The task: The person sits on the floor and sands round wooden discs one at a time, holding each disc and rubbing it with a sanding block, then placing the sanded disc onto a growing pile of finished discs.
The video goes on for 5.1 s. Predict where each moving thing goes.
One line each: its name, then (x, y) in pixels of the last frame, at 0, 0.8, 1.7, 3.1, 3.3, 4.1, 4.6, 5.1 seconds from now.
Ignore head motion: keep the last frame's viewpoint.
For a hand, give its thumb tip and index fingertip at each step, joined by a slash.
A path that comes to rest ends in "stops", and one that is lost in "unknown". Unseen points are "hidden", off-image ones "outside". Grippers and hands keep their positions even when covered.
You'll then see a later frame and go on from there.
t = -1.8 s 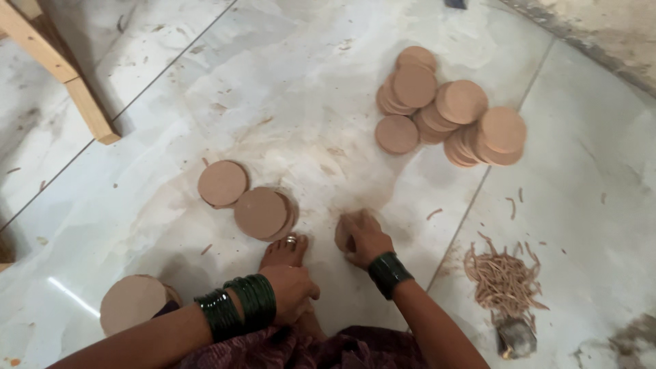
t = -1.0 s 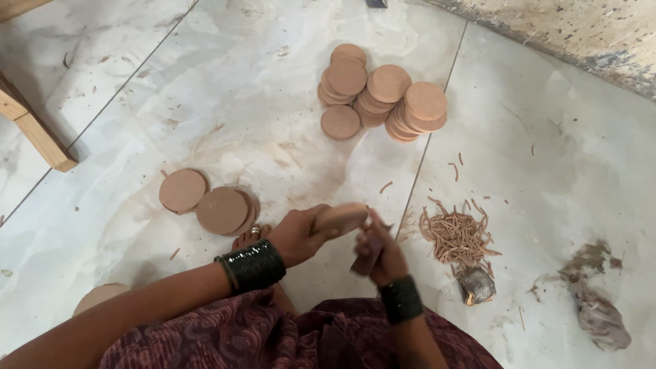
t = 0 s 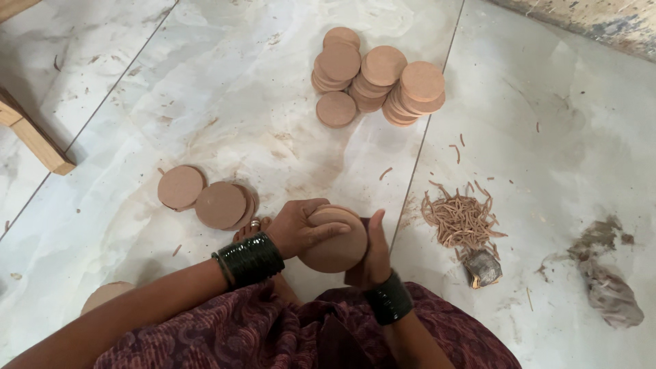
round wooden disc: (332, 239) (338, 221) (327, 237) (338, 229) (338, 220) (331, 236) (342, 234) (343, 238)
dark brown sandpaper piece: (360, 256) (373, 235) (356, 234) (357, 250) (363, 238) (366, 237) (367, 235) (363, 239)
left hand: (344, 227)/(341, 216) (336, 237)/(327, 180) (338, 225)/(329, 218) (339, 214)/(332, 210) (332, 204)/(327, 202) (338, 236)/(331, 224) (343, 239)/(337, 228) (343, 247)/(339, 237)
right hand: (381, 213)/(337, 215) (367, 219)/(357, 200) (370, 207)/(349, 217) (384, 201)/(345, 203) (386, 199)/(345, 202) (360, 214)/(355, 202) (392, 192)/(357, 210) (380, 199)/(354, 224)

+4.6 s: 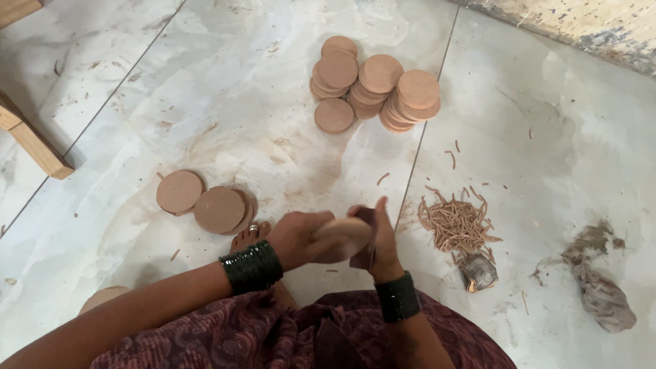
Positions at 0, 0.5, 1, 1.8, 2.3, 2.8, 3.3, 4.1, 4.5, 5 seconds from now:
round wooden disc: (339, 238) (341, 242) (328, 249) (333, 246) (334, 261) (326, 237) (333, 213) (336, 256) (328, 238) (324, 236)
dark brown sandpaper piece: (364, 239) (360, 243) (346, 247) (352, 237) (351, 245) (370, 235) (357, 243) (352, 248) (349, 257) (349, 245)
left hand: (341, 243)/(335, 232) (341, 251)/(336, 241) (337, 259)/(326, 249) (336, 254)/(322, 245) (336, 266)/(345, 246) (330, 224)/(335, 201) (331, 224)/(330, 194) (332, 263)/(335, 251) (326, 249)/(328, 231) (327, 242)/(327, 218)
right hand: (389, 197)/(355, 214) (377, 204)/(352, 228) (358, 209)/(341, 233) (370, 198)/(342, 218) (363, 204)/(341, 230) (349, 230)/(350, 221) (356, 217)/(352, 212) (369, 206)/(343, 235) (365, 210)/(337, 225) (374, 211)/(339, 215)

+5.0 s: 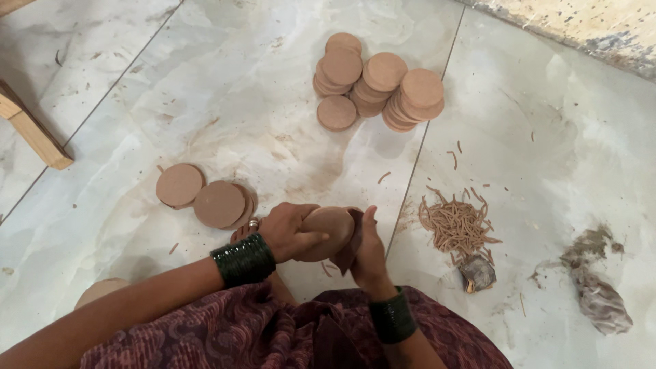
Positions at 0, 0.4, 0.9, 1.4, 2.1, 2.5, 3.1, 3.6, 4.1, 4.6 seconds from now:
round wooden disc: (324, 234) (332, 234) (331, 227) (321, 219) (343, 235) (330, 224) (320, 216) (328, 233) (331, 222) (328, 218)
dark brown sandpaper piece: (348, 243) (356, 247) (369, 232) (372, 236) (355, 242) (340, 254) (353, 241) (382, 221) (351, 240) (363, 227)
left hand: (327, 239)/(327, 215) (330, 234)/(332, 211) (328, 221)/(329, 199) (327, 216)/(320, 204) (346, 239)/(341, 226) (332, 212)/(324, 210) (313, 197)/(320, 195) (330, 236)/(328, 220) (333, 224)/(329, 207) (328, 215)/(326, 200)
right hand: (375, 210)/(339, 213) (375, 204)/(340, 213) (341, 234)/(341, 227) (384, 202)/(366, 206) (383, 207)/(346, 214) (379, 214)/(340, 208) (345, 221)/(340, 206) (360, 218)/(361, 213) (382, 207)/(348, 200) (373, 206)/(363, 189)

